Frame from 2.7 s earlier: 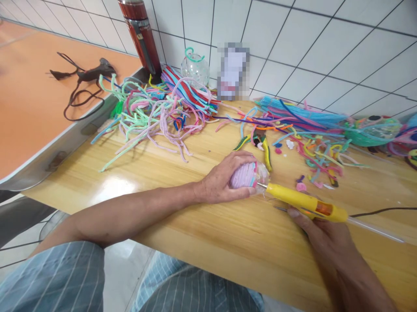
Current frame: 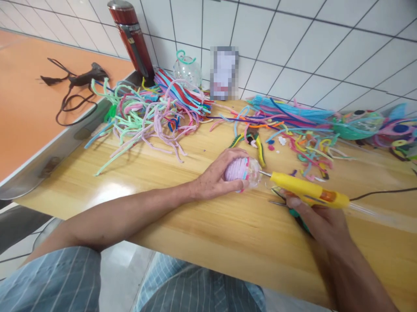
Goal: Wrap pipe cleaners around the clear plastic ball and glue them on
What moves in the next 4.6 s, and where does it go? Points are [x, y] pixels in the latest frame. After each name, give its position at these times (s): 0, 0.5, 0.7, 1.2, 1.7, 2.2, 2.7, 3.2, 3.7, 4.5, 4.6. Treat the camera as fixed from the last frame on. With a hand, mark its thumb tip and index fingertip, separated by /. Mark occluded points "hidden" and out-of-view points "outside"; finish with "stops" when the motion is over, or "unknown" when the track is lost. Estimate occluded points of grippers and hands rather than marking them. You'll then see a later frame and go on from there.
yellow hot glue gun: hidden [411, 205] [402, 207] [386, 202] stops
green-handled needle-nose pliers: [293, 211] [293, 211] [293, 211] [294, 208] [314, 220] [273, 193] [272, 191] [272, 192] [276, 196] [277, 194] [275, 189]

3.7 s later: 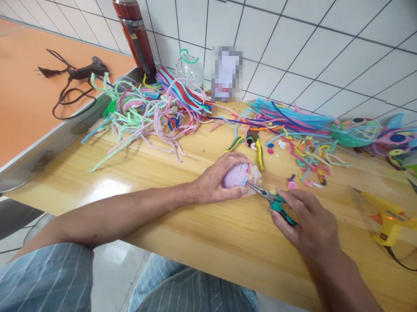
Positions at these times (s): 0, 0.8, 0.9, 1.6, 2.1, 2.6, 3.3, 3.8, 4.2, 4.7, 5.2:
green-handled needle-nose pliers: [274, 201] [274, 201] [273, 199] [275, 205] [269, 209] [262, 206] [256, 209] [260, 207] [287, 182] [290, 182] [332, 219]
left hand: [245, 194]/[252, 164] [243, 196]/[252, 164] [243, 196]/[252, 164] [245, 194]/[252, 169] [245, 183]/[246, 161] stops
right hand: [274, 205]/[274, 192] [272, 208]/[272, 191] [271, 209]/[272, 188] [273, 210]/[275, 195] [271, 212]/[271, 201] [262, 207]/[261, 197] [258, 213]/[256, 201] [263, 211]/[260, 195] [281, 191]/[286, 180] [285, 186]/[291, 180] [319, 213]/[328, 215]

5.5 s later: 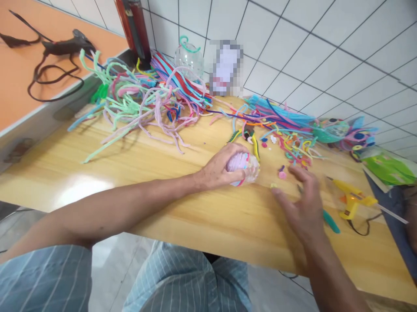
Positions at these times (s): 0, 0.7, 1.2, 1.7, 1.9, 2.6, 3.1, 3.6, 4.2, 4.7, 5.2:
clear plastic ball wrapped in lilac pipe cleaners: [243, 167] [245, 173] [244, 174] [243, 172] [242, 172] [241, 167] [242, 170] [242, 174] [246, 177] stops
left hand: [249, 174]/[250, 156] [251, 185]/[257, 162] [249, 178]/[249, 159] [250, 178]/[249, 158] [249, 176]/[247, 156] [245, 172]/[243, 151] [247, 176]/[246, 155] [247, 184]/[253, 160] [246, 196]/[259, 155] [248, 194]/[260, 159] [246, 192]/[257, 161]
right hand: [269, 187]/[287, 167] [238, 192]/[260, 165] [235, 189]/[259, 162] [234, 187]/[257, 160] [231, 188]/[258, 160] [278, 166]/[282, 153] [237, 186]/[264, 151] [227, 190]/[254, 157] [232, 191]/[260, 159] [230, 195]/[255, 160] [230, 195]/[252, 159]

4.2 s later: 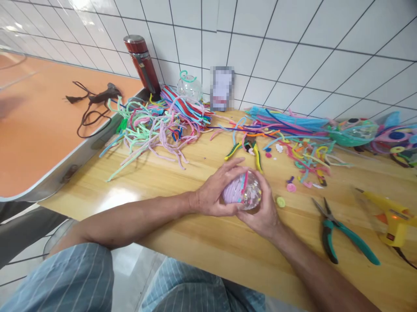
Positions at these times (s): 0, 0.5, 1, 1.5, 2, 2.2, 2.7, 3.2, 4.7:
left hand: [243, 211]/[249, 169] [244, 209]/[252, 172] [242, 207]/[250, 174] [243, 206]/[250, 174] [242, 205]/[249, 173] [241, 205]/[249, 173] [240, 204]/[248, 173] [242, 203]/[250, 173] [241, 201]/[249, 173]

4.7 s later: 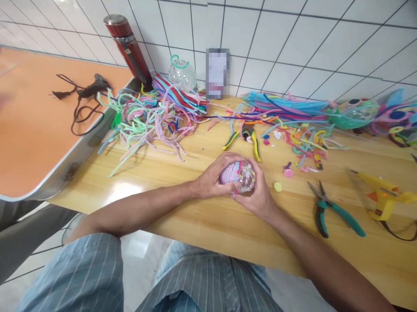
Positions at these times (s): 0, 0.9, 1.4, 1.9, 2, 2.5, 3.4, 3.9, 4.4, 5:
right hand: [227, 193]/[247, 158] [228, 191]/[248, 158] [228, 192]/[248, 158] [228, 192]/[248, 158] [228, 192]/[248, 158] [231, 192]/[249, 158] [229, 192]/[249, 158] [230, 192]/[248, 158] [296, 145]/[286, 150] [282, 127]/[281, 128]

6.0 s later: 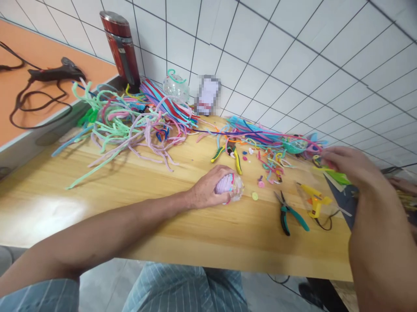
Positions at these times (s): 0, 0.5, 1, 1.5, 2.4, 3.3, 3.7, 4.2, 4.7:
long hot-pink pipe cleaner: hidden [305, 132] [323, 133] [294, 146] [270, 159] stops
left hand: [231, 195]/[236, 175] [229, 194]/[236, 175] [232, 194]/[236, 175] [232, 196]/[237, 175] [230, 185]/[231, 168] [232, 195]/[235, 173] stops
right hand: [317, 149]/[322, 158] [324, 160]/[327, 159] [286, 163]/[288, 165] [265, 164]/[265, 167] [269, 176]/[259, 171] [264, 175]/[261, 173] [280, 169]/[277, 167] [281, 172]/[278, 171] [274, 170]/[277, 173]

